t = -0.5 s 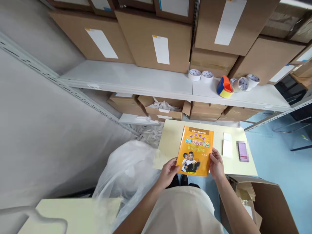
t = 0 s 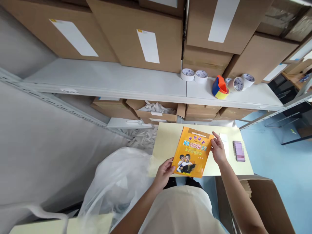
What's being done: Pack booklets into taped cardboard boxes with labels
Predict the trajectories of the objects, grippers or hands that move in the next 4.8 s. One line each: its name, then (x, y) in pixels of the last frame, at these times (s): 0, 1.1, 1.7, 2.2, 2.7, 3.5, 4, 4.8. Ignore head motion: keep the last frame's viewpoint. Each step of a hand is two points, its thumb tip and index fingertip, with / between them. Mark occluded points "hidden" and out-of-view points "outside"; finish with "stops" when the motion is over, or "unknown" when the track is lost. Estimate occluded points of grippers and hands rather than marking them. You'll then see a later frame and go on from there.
orange booklet: (192, 153) (199, 147) (204, 147) (201, 153) (204, 152) (211, 148) (204, 147) (175, 147)
left hand: (176, 166)/(176, 159) (187, 156)/(187, 154) (189, 162)/(188, 158) (183, 165)/(183, 159) unknown
right hand: (212, 139)/(212, 133) (210, 132)/(208, 129) (224, 131)/(221, 127) (222, 139)/(219, 131) (224, 138)/(221, 137) (239, 136)/(227, 130) (223, 156)/(218, 145) (183, 149)/(185, 145)

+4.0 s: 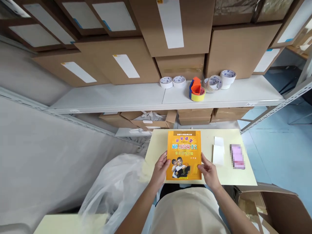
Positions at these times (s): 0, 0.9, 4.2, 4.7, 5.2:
orange booklet: (184, 155) (163, 153) (164, 145) stops
orange and blue tape dispenser: (197, 90) (197, 90) (200, 151) (204, 151) (205, 154)
left hand: (170, 158)/(170, 150) (155, 162)/(155, 155) unknown
right hand: (199, 165)/(199, 152) (170, 155)/(176, 151) (204, 159)/(206, 153) (203, 161)/(210, 153) (205, 165)/(212, 155)

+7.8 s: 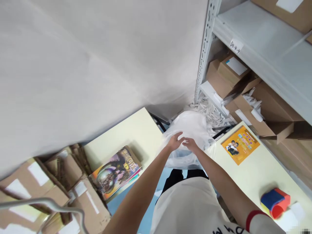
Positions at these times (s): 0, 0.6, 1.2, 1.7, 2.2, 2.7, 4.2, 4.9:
orange booklet: (240, 144) (240, 144) (240, 144) (240, 144) (240, 144) (240, 144) (240, 143) (278, 158)
white foam wrapping sheet: (183, 140) (183, 176) outside outside (296, 231) (242, 178) (234, 169) (234, 169)
left hand: (183, 137)/(183, 133) (183, 186)/(186, 163) (209, 227)/(208, 190) (258, 194)/(256, 189) (278, 184)/(279, 174) (230, 179)/(235, 171) (225, 141)/(228, 137) (256, 154)/(257, 146)
right hand: (181, 143)/(182, 139) (192, 184)/(188, 175) outside outside (301, 233)/(299, 233) (256, 200)/(255, 201) (242, 155)/(243, 151) (277, 175)/(285, 173)

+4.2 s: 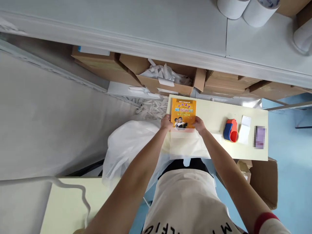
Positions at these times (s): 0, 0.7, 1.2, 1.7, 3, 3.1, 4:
orange booklet: (183, 115) (205, 111) (220, 146) (218, 145) (227, 157) (219, 152) (207, 139)
white foam wrapping sheet: (188, 143) (188, 143) (188, 143) (188, 143) (220, 137) (214, 134) (205, 137)
left hand: (173, 123)/(173, 118) (187, 121)/(184, 112) (202, 147)/(201, 141) (201, 148)/(199, 141) (220, 146)/(218, 140) (213, 144)/(211, 140) (198, 143)/(199, 135)
right hand: (191, 124)/(191, 119) (210, 123)/(217, 114) (220, 149)/(221, 143) (216, 150)/(217, 142) (217, 149)/(217, 145) (209, 148)/(209, 142) (207, 147)/(205, 138)

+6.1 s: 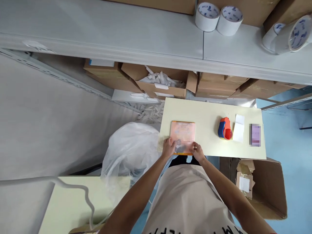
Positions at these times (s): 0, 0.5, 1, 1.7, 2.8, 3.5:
orange booklet: (182, 138) (178, 117) (177, 113) stops
white foam wrapping sheet: (183, 136) (178, 116) (177, 112) stops
left hand: (175, 141)/(172, 137) (168, 119)/(168, 119) (165, 119)/(165, 115) (179, 148)/(179, 147) outside outside
right hand: (189, 148)/(191, 143) (184, 127)/(185, 125) unknown

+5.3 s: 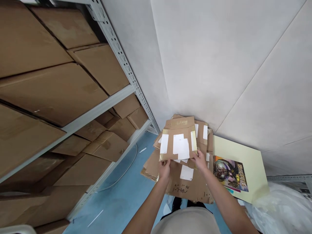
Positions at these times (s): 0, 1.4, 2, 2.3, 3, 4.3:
small cardboard box with white labels: (178, 138) outside hidden hidden outside outside

